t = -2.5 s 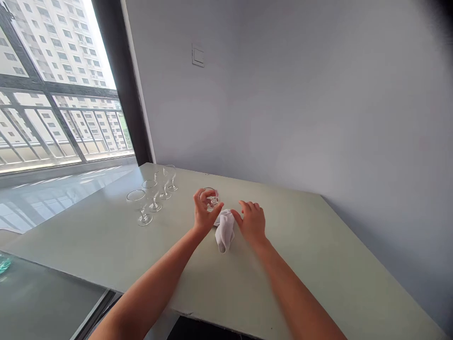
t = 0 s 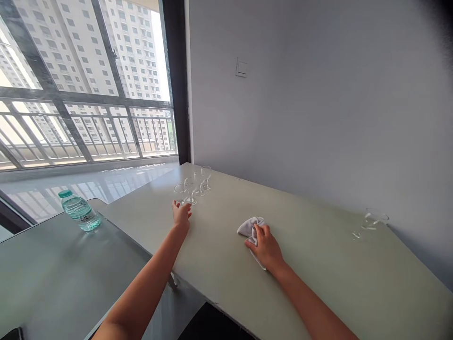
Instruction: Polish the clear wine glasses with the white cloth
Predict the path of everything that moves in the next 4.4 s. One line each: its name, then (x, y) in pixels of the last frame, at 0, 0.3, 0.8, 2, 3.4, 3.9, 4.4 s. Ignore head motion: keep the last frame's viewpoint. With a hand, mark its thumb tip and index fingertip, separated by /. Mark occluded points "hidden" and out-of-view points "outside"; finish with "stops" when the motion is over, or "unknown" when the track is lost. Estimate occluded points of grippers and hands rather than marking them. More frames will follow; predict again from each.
white cloth: (252, 230) (256, 231) (278, 232) (279, 243) (282, 236) (275, 214) (287, 229)
clear wine glass: (180, 196) (182, 200) (236, 196) (265, 220) (273, 234) (268, 224) (275, 232)
left hand: (189, 203)/(177, 199) (191, 202)/(183, 198) (240, 203)/(237, 200) (264, 226)/(266, 213) (270, 239)/(260, 239) (260, 228)/(252, 232) (268, 236)/(266, 234)
right hand: (250, 239)/(253, 226) (260, 236)/(260, 228) (289, 223)/(286, 225) (276, 227)/(274, 226) (289, 249)/(281, 245) (278, 231)/(271, 217) (293, 217)/(283, 222)

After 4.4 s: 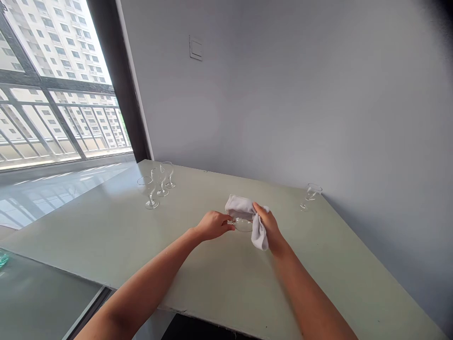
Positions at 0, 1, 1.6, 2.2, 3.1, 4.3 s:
white cloth: (250, 216) (240, 218) (228, 231) (233, 228) (218, 247) (224, 244)
clear wine glass: (241, 221) (247, 203) (221, 207) (218, 207) (225, 202) (296, 191)
left hand: (234, 226)/(232, 225) (235, 217)/(238, 205) (227, 205)/(221, 199) (218, 201)/(220, 205) (231, 211)/(222, 195) (230, 224)/(228, 207)
right hand: (254, 204)/(247, 209) (239, 212)/(238, 208) (228, 221)/(226, 220) (227, 227)/(226, 219) (227, 211)/(229, 215) (288, 201)/(289, 202)

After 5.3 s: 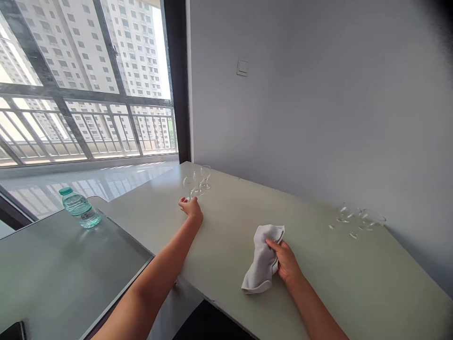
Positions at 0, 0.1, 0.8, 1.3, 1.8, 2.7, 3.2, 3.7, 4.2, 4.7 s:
white cloth: (263, 258) (262, 259) (268, 254) (258, 232) (262, 247) (265, 253) (271, 251) (270, 223) (283, 226) (270, 235)
clear wine glass: (190, 188) (195, 190) (239, 204) (251, 220) (261, 229) (260, 238) (267, 238) (266, 225) (280, 230) (281, 220)
right hand: (266, 239)/(268, 236) (265, 241)/(266, 237) (276, 235)/(278, 232) (261, 233)/(257, 221) (265, 235)/(259, 232) (266, 250)/(263, 247) (274, 251)/(273, 253) (266, 243)/(259, 229) (295, 227)/(284, 220) (278, 232)/(269, 226)

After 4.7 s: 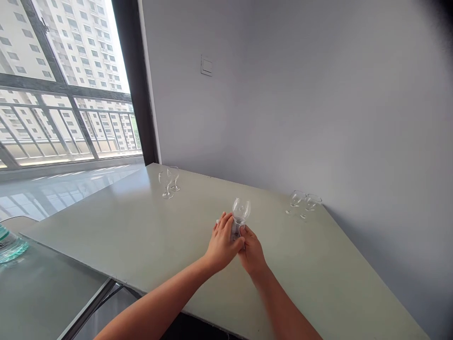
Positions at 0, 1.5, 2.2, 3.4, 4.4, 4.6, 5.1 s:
white cloth: (234, 230) (214, 243) (210, 237) (202, 239) (236, 230) (248, 227) (231, 229)
clear wine glass: (241, 213) (216, 192) (280, 200) stops
clear wine glass: (166, 184) (166, 184) (166, 184) (166, 184) (194, 183) (220, 195) (225, 219)
left hand: (238, 234)/(236, 215) (226, 200)/(216, 185) (226, 227)/(230, 220) (184, 197)/(181, 192) (197, 191)/(194, 188) (221, 205)/(215, 195) (230, 227)/(229, 211)
right hand: (242, 225)/(235, 220) (228, 234)/(228, 234) (274, 208)/(271, 210) (209, 242)/(207, 234) (249, 215)/(251, 220) (265, 212)/(265, 215) (228, 233)/(226, 230)

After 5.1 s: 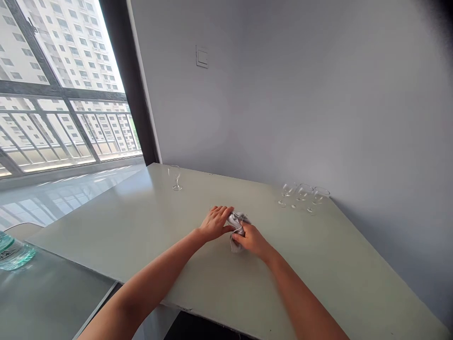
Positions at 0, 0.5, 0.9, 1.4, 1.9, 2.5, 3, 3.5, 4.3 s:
white cloth: (236, 229) (239, 236) (241, 235) (257, 210) (246, 215) (246, 219) (234, 233) (227, 216) (220, 228)
clear wine glass: (230, 218) (235, 222) (239, 217) (226, 210) (238, 219) (250, 208) (227, 207) (208, 206) (260, 192)
left hand: (235, 226)/(233, 209) (233, 229)/(231, 222) (231, 220)/(229, 217) (218, 215)/(218, 222) (227, 231)/(226, 230) (235, 220)/(241, 214) (233, 207)/(232, 205) (209, 198)/(211, 200) (235, 221)/(232, 210)
right hand: (233, 232)/(231, 229) (238, 235)/(238, 235) (243, 224)/(239, 222) (254, 216)/(249, 210) (242, 218)/(235, 216) (242, 217)/(235, 215) (240, 218)/(234, 223) (222, 236)/(223, 216) (255, 202)/(253, 202)

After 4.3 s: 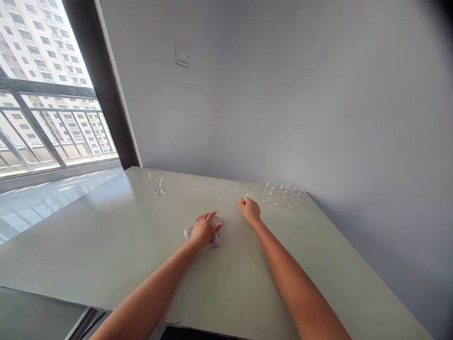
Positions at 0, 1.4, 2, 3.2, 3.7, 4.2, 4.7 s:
white cloth: (207, 234) (207, 234) (207, 235) (201, 237) (203, 242) (223, 215) (220, 222)
clear wine glass: (245, 193) (257, 191) stops
left hand: (221, 224)/(218, 213) (219, 225)/(221, 222) (218, 225)/(220, 222) (162, 205)/(156, 201) unknown
right hand: (240, 203)/(239, 203) (262, 204)/(260, 198) (252, 203)/(250, 196) (208, 234)/(211, 232) (219, 232)/(214, 233) (234, 196)/(231, 196) (232, 219)/(220, 212)

